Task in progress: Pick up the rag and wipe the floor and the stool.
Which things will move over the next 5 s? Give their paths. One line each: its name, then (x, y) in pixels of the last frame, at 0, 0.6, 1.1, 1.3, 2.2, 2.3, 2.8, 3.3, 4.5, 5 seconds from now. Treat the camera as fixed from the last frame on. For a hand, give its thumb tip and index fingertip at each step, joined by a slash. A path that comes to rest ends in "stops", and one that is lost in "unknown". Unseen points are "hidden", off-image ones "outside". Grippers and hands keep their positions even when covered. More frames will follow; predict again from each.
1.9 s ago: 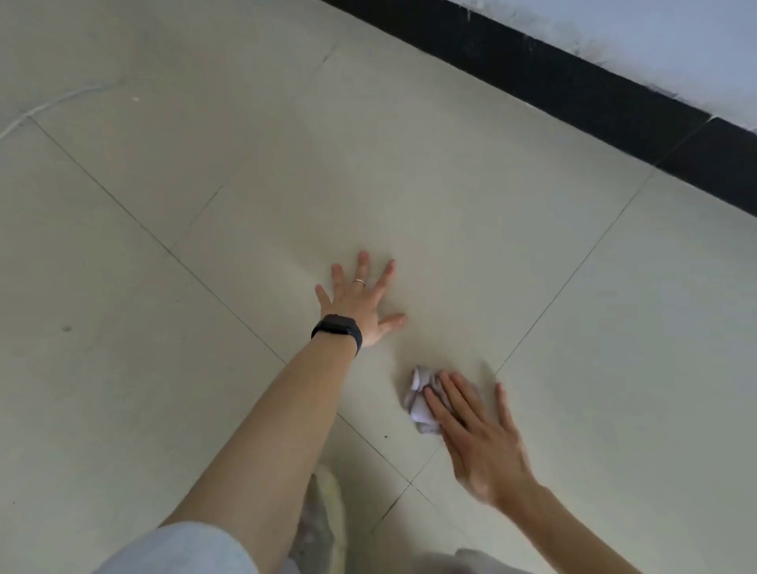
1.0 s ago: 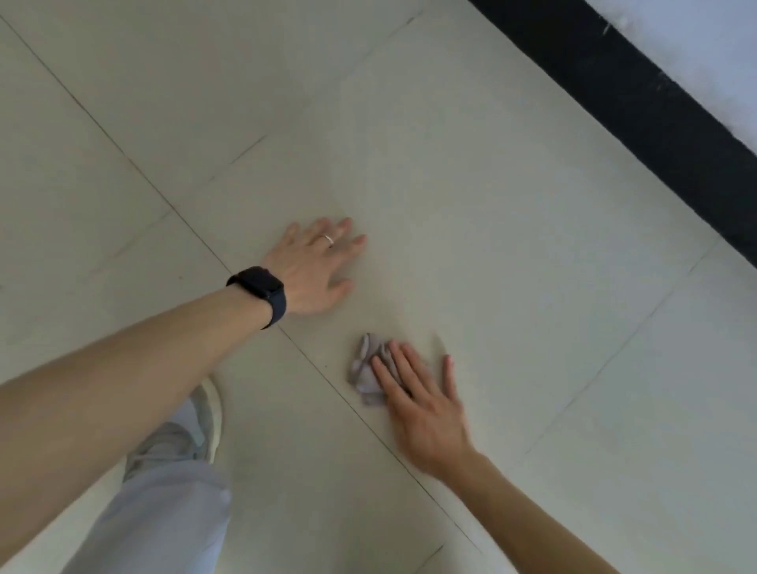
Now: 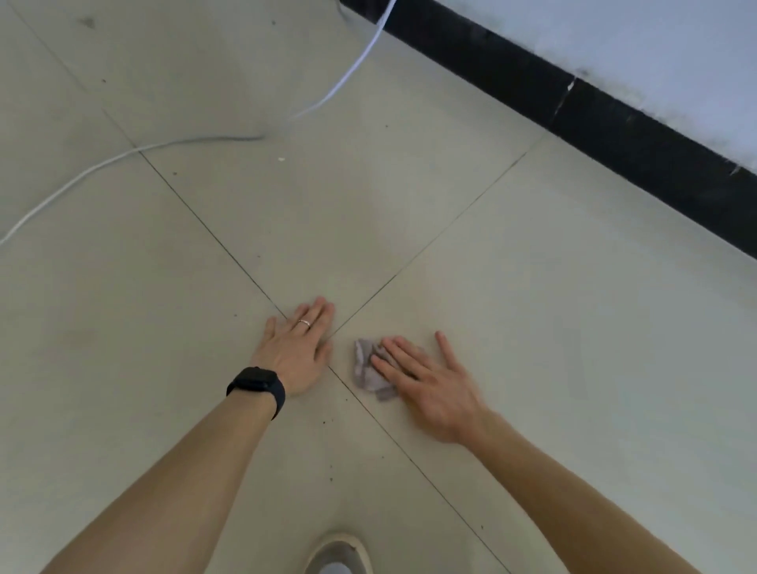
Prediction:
small gray rag: (377, 368) (380, 239) (347, 219) (277, 264) (360, 188) (380, 152) (433, 116) (438, 126) (452, 141) (444, 200)
left hand: (327, 337)/(328, 299) (305, 329)/(295, 288) (272, 308)/(276, 285) (267, 310)/(270, 280) (356, 210)/(337, 181) (357, 213)/(338, 184) (359, 213)/(339, 182) (383, 172)/(369, 136) (417, 156)/(402, 128) (414, 158)/(400, 128)
right hand: (410, 384)/(379, 348) (387, 260)/(389, 226) (356, 249)/(351, 207) (298, 279)/(275, 245) (380, 209)/(364, 177) (397, 168)/(392, 141) (439, 139)/(440, 109) (444, 142)/(448, 116) (439, 163)/(442, 134) (447, 221)/(440, 195)

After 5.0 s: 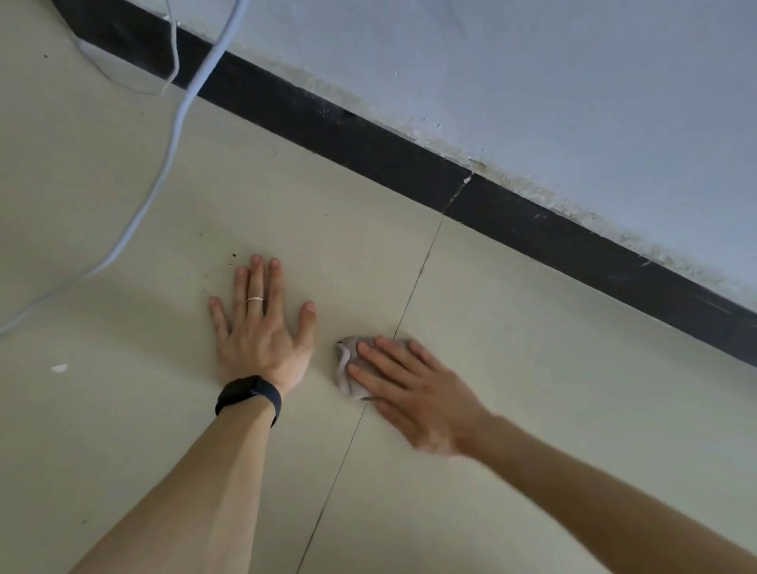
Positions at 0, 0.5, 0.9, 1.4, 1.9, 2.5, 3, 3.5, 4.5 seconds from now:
small gray rag: (367, 367) (344, 407) (456, 344) (471, 375) (463, 324) (482, 285) (543, 388) (647, 459) (735, 378)
left hand: (303, 305)/(268, 263) (300, 306)/(264, 263) (306, 296)/(271, 254) (412, 355)/(402, 306) (423, 346)/(417, 305) (428, 341)/(420, 300) (425, 342)/(418, 301) (432, 342)/(422, 301) (572, 460)/(584, 413)
right hand: (380, 400)/(358, 360) (354, 442)/(328, 399) (445, 373)/(447, 329) (465, 405)/(463, 358) (455, 349)/(451, 305) (470, 303)/(480, 267) (521, 416)/(535, 377) (625, 480)/(638, 443) (699, 372)/(727, 365)

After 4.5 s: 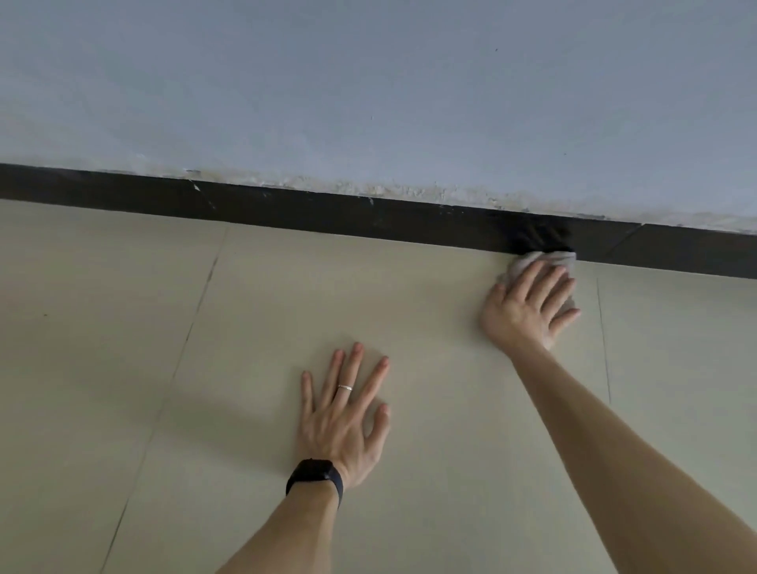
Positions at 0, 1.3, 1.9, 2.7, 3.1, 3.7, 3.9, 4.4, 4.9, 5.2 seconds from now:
small gray rag: (542, 278) (509, 485) (523, 431) (433, 531) outside outside outside outside outside hidden
left hand: (378, 410)/(379, 360) (393, 400)/(388, 359) (440, 381)/(434, 333) (446, 390)/(442, 341) (408, 465)/(409, 412) outside/(366, 570) outside outside outside/(340, 548) unknown
right hand: (501, 285)/(539, 268) (496, 525)/(498, 469) (522, 460)/(517, 411) (436, 568)/(422, 511) outside outside outside outside outside unknown

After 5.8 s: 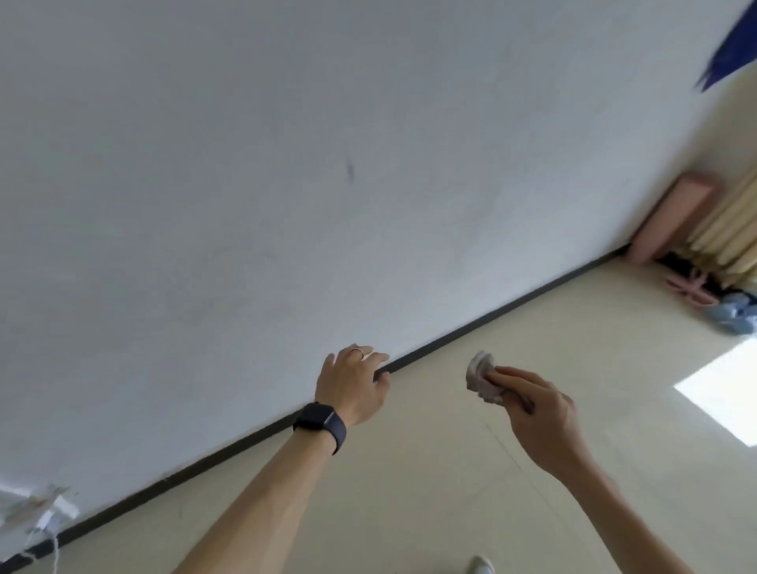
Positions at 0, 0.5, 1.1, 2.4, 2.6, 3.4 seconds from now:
small gray rag: (486, 378) outside outside hidden outside outside
left hand: (384, 370)/(387, 352) outside outside outside outside outside
right hand: (509, 398)/(485, 380) outside outside unknown

